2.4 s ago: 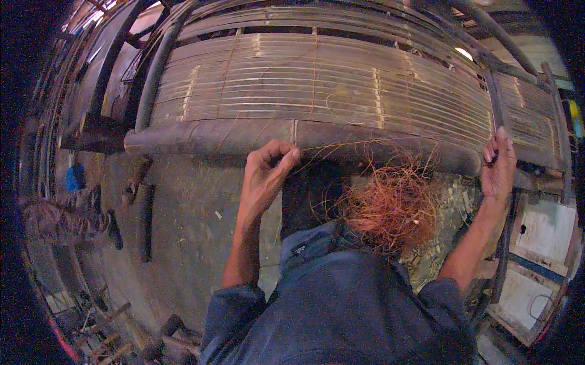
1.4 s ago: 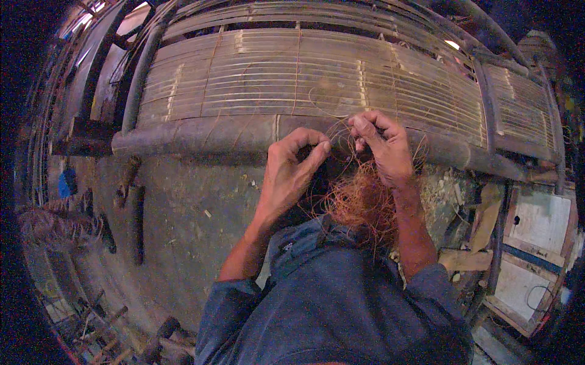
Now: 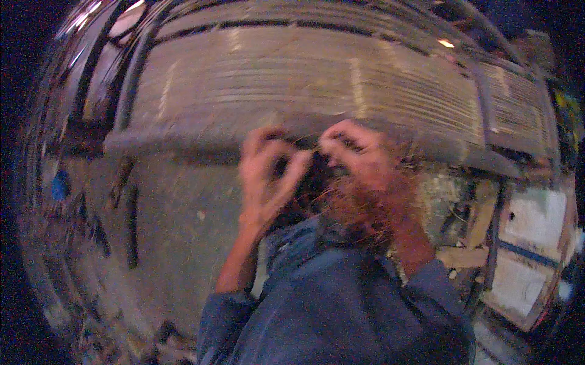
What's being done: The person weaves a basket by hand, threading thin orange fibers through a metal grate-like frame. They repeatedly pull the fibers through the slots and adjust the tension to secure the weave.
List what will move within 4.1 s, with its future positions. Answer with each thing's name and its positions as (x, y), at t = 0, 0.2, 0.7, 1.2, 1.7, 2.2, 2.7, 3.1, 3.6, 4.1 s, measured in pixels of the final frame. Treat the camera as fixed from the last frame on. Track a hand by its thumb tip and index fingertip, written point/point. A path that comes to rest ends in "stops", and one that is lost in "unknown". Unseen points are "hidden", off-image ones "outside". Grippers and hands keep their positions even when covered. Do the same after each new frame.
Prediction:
thin orange fiber strand: (316, 148) (308, 140) (324, 147) (329, 152) (353, 140) (348, 124) (375, 114) (370, 86) (384, 58) (333, 60)
left hand: (295, 157)/(290, 154) (295, 138)/(298, 131) (317, 155)/(319, 155) (321, 156)/(324, 158) (309, 156)/(313, 163) (319, 143)/(324, 150) (337, 112)/(337, 119) (368, 91)/(362, 95) (325, 72)/(320, 80) (179, 92)/(181, 95)
right hand: (322, 147)/(321, 144) (318, 146)/(319, 140) (330, 137)/(330, 138) (332, 140)/(331, 137) (533, 91)/(524, 85) (387, 74)/(395, 79) (428, 90)/(419, 90) (378, 88)/(369, 80) (448, 49)/(446, 44) (522, 55)/(512, 47)

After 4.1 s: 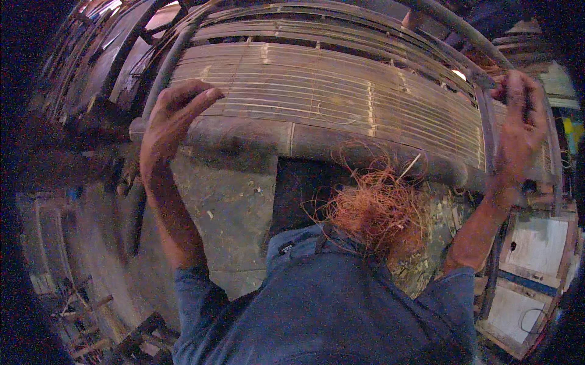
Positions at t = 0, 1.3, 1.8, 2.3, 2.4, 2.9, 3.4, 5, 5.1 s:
thin orange fiber strand: (356, 82) (189, 103) (123, 172) (205, 148) (198, 147) (211, 146) (225, 134) hidden hidden
left hand: (216, 92)/(214, 96) (170, 121)/(190, 120) (68, 205)/(78, 189) (90, 202)/(95, 196) (98, 206)/(101, 196) (107, 213)/(111, 201) (135, 206)/(135, 197) (422, 227)/(441, 208) (396, 240)/(410, 225)
right hand: (517, 79)/(509, 73) (193, 79)/(193, 64) (223, 29)/(232, 38) (337, 60)/(332, 60) (390, 39)/(382, 41) (385, 73)/(379, 78) (359, 91)/(354, 97) unknown

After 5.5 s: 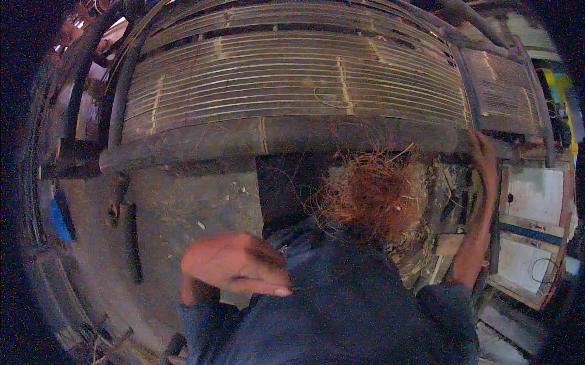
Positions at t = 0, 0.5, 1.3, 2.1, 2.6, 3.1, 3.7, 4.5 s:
thin orange fiber strand: (297, 288) (260, 200) (265, 193) (446, 136) (295, 156) hidden hidden hidden
left hand: (281, 293)/(290, 284) (230, 324)/(237, 315) (153, 243)/(152, 238) (413, 138)/(410, 125) (269, 165)/(261, 164) (215, 116)/(208, 112) (209, 122)/(209, 128) (204, 132)/(206, 140)
right hand: (469, 147)/(471, 142) (343, 52)/(356, 69) (405, 91)/(392, 88) (568, 217)/(561, 219) (557, 179)/(553, 171) (407, 85)/(406, 73) (367, 87)/(364, 73) (368, 88)/(364, 70)

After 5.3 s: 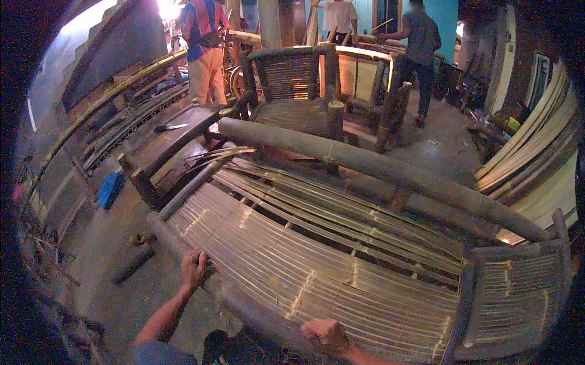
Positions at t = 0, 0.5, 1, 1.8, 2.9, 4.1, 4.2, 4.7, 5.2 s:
bamboo slatted bench: (274, 257) (274, 257) (274, 257) (274, 257) (274, 257) (280, 267) (284, 270) (291, 263) (287, 268)
left hand: (204, 256)/(205, 261) (201, 239)/(202, 244) (206, 246)/(205, 249) (221, 243)/(221, 245) (161, 261)/(166, 259) (163, 235)/(172, 235) stops
right hand: (304, 331)/(306, 332) (307, 315)/(313, 318) (381, 268)/(382, 285) (221, 225)/(230, 221) (162, 252)/(166, 232) outside outside outside/(439, 360) outside/(438, 364)

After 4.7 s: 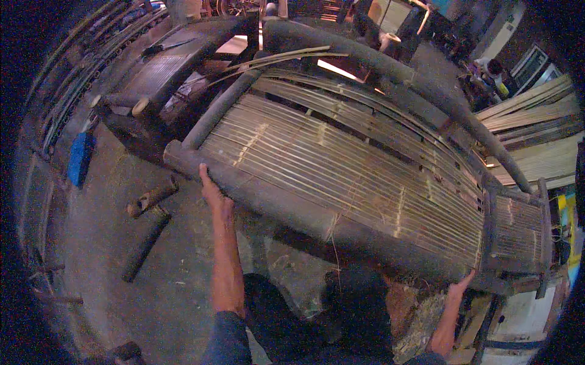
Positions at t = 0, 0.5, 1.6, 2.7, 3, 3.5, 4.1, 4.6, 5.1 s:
bamboo slatted bench: (353, 175) (361, 179) (362, 173) (351, 179) (345, 183) (370, 180) stops
thin orange fiber strand: (335, 246) (335, 246) (335, 246) (342, 242) (333, 254) (351, 210) (347, 148) (342, 164) (339, 161)
left hand: (202, 165)/(214, 163) (200, 164)/(210, 163) (205, 162)/(213, 163) (202, 166)/(208, 167) (197, 170)/(205, 173) (332, 158)/(333, 130) (355, 94)/(354, 110) (371, 108)/(364, 118) (365, 113)/(361, 116)
right hand: (467, 269)/(464, 265) (478, 264)/(467, 266) (395, 202)/(402, 185) (353, 215)/(347, 211) (352, 226)/(347, 222) (376, 207)/(369, 202) (407, 153)/(401, 154) (449, 187)/(450, 185) (472, 204)/(476, 204)

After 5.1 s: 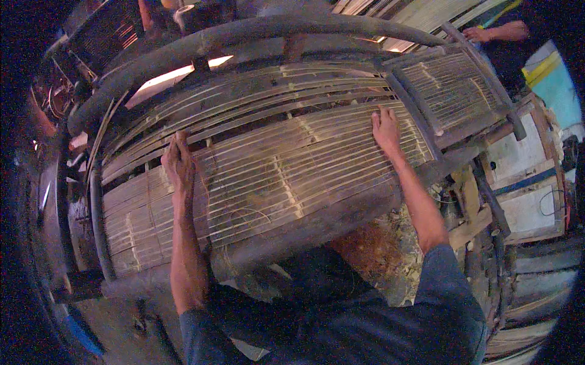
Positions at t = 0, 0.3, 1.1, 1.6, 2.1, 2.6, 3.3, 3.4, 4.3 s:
thin orange fiber strand: (203, 187) (209, 179) (217, 227) (201, 285) (321, 243) (316, 242) (303, 240) (298, 240) hidden
left hand: (181, 135)/(185, 135) (189, 134)/(193, 136) (173, 178)/(177, 168) (166, 272)/(170, 265) (320, 239)/(318, 229) (216, 179)/(232, 166) (100, 230)/(87, 207) (278, 253)/(260, 235) (208, 295)/(199, 274)
right hand: (374, 113)/(380, 109) (379, 110)/(384, 113) (382, 234)/(382, 232) (370, 213)/(371, 211) (396, 224)/(397, 222) (324, 264)/(315, 265) (401, 199)/(396, 196) (322, 225)/(321, 218) (347, 243)/(336, 223)

